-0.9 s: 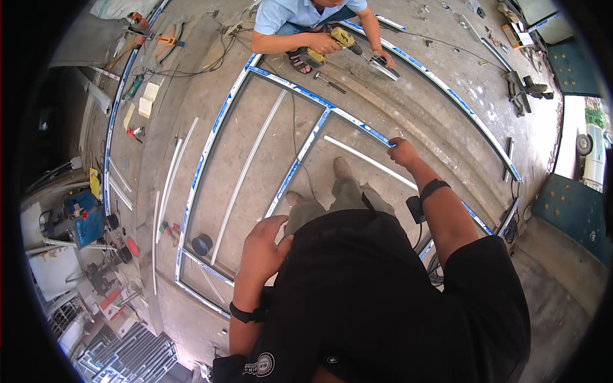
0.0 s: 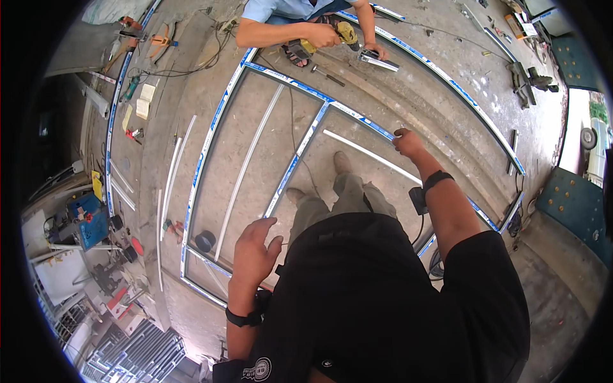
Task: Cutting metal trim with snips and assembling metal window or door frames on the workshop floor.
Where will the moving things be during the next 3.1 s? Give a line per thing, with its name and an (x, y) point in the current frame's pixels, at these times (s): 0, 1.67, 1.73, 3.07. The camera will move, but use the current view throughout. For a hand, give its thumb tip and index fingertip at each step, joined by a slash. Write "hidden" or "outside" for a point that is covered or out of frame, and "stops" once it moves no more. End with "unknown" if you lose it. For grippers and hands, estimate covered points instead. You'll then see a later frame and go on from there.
right hand: (393, 141)/(395, 135) (393, 120)/(405, 109) (393, 118)/(403, 108) (386, 135)/(391, 127)

